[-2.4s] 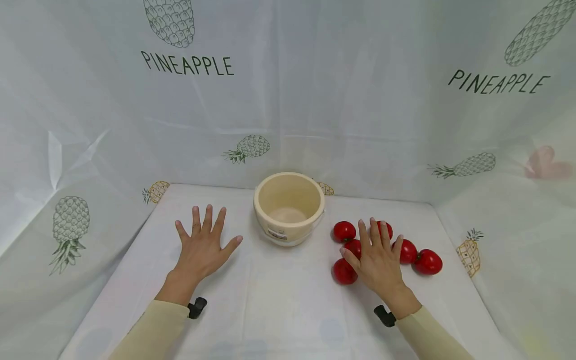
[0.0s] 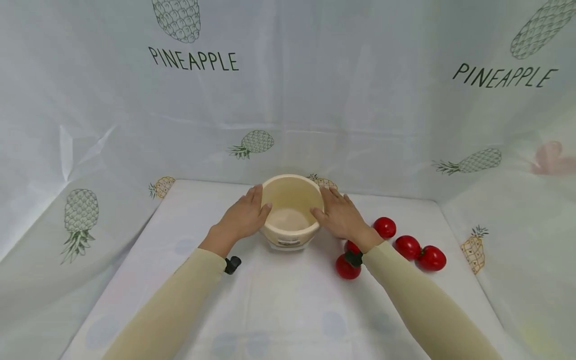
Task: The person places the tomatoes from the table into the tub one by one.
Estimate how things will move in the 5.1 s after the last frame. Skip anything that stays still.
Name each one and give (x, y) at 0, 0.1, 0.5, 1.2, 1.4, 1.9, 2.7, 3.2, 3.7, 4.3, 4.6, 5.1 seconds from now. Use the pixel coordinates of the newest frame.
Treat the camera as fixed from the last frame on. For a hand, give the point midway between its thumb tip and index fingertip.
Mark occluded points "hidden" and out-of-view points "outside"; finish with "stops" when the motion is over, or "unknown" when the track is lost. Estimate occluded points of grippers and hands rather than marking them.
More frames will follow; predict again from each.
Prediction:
cream plastic tub: (290, 212) (290, 212) (291, 217) (289, 245) stops
red tomato: (348, 266) (348, 266) (348, 266) (348, 266) (348, 266) (348, 266) (345, 264) (345, 243) (317, 203) (272, 230) stops
left hand: (264, 195) (265, 196) (271, 198) (266, 226) (264, 227) (260, 228) (260, 227) (260, 223) (263, 221) unknown
right hand: (318, 197) (317, 196) (314, 199) (315, 226) (319, 226) (364, 251) (350, 270) (355, 251) (327, 213) (278, 240) stops

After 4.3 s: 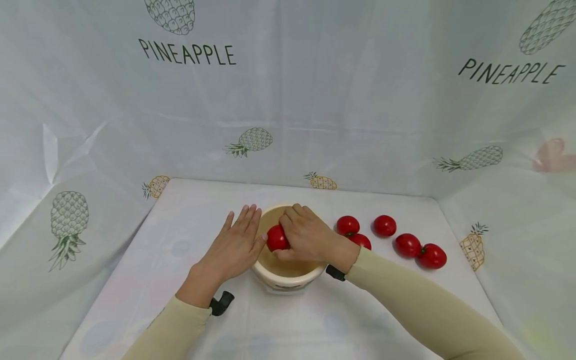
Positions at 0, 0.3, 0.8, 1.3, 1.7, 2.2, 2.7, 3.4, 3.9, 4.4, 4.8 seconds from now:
red tomato: (360, 243) (360, 243) (360, 243) (360, 243) (360, 243) (360, 243) (357, 245) (360, 243) (358, 236) (329, 206) (280, 234)
right hand: (279, 241) (278, 244) (279, 245) (278, 246) (277, 238) (348, 217) (364, 247) (366, 249) (366, 240) (334, 210) (282, 236)

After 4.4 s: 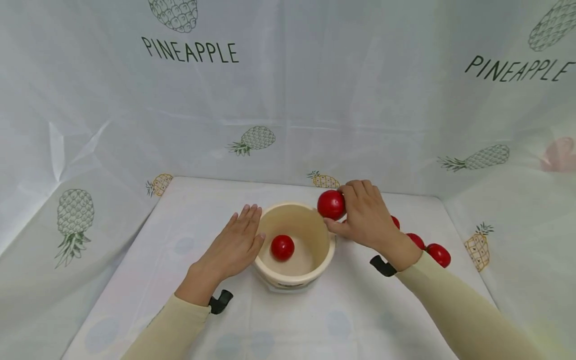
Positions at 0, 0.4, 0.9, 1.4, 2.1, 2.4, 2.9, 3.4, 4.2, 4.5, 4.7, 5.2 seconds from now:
red tomato: (331, 205) (282, 233) (274, 245) (273, 247) (274, 261) stops
red tomato: (350, 226) (350, 226) (350, 226) (350, 226) (350, 226) (350, 226) (349, 230) (355, 240) (354, 230) (351, 213) (338, 202) (291, 225)
right hand: (337, 209) (285, 235) (275, 248) (275, 250) (308, 202) (344, 201) (355, 223) (361, 244) (360, 233) (358, 215) (343, 206) (295, 227)

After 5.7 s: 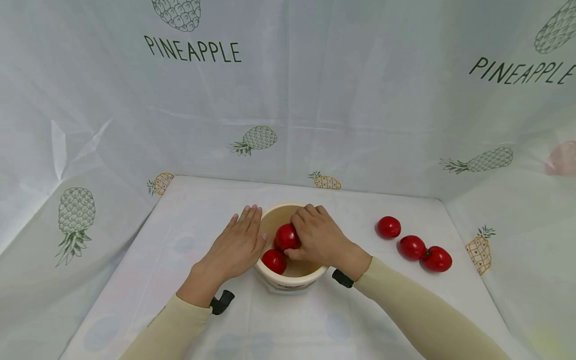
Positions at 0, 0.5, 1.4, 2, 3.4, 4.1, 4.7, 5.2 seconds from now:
red tomato: (288, 237) (288, 240) (305, 257) stops
red tomato: (388, 227) (388, 227) (388, 227) hidden (382, 226) (361, 219) (322, 212) (298, 239)
right hand: (290, 240) (290, 243) (298, 225) (374, 209) (390, 231) (368, 222) (328, 215) (300, 242)

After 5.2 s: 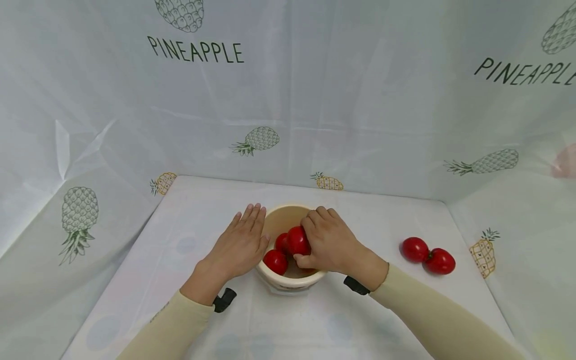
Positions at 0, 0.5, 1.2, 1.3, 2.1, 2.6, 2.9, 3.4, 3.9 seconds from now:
red tomato: (300, 240) (296, 245) (293, 269) stops
right hand: (302, 243) (300, 247) (298, 254) (298, 253) (339, 224) (399, 234) (421, 248) (425, 253) (425, 253)

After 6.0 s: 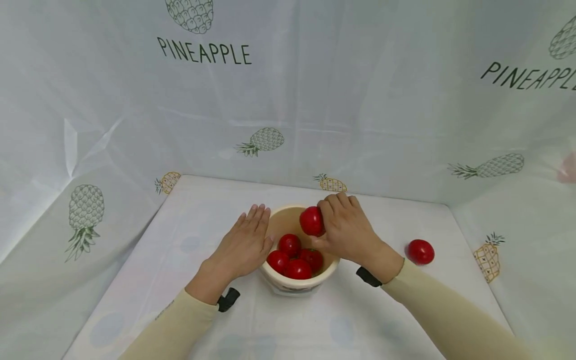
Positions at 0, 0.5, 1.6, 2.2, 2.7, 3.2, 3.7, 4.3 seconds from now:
red tomato: (312, 221) (305, 229) (306, 239) stops
red tomato: (420, 252) (420, 252) (420, 252) (419, 250) (419, 250) (420, 251) (407, 242) (367, 222)
right hand: (320, 224) (311, 232) (333, 215) (403, 225) (429, 254) (429, 261) (415, 248) (372, 225)

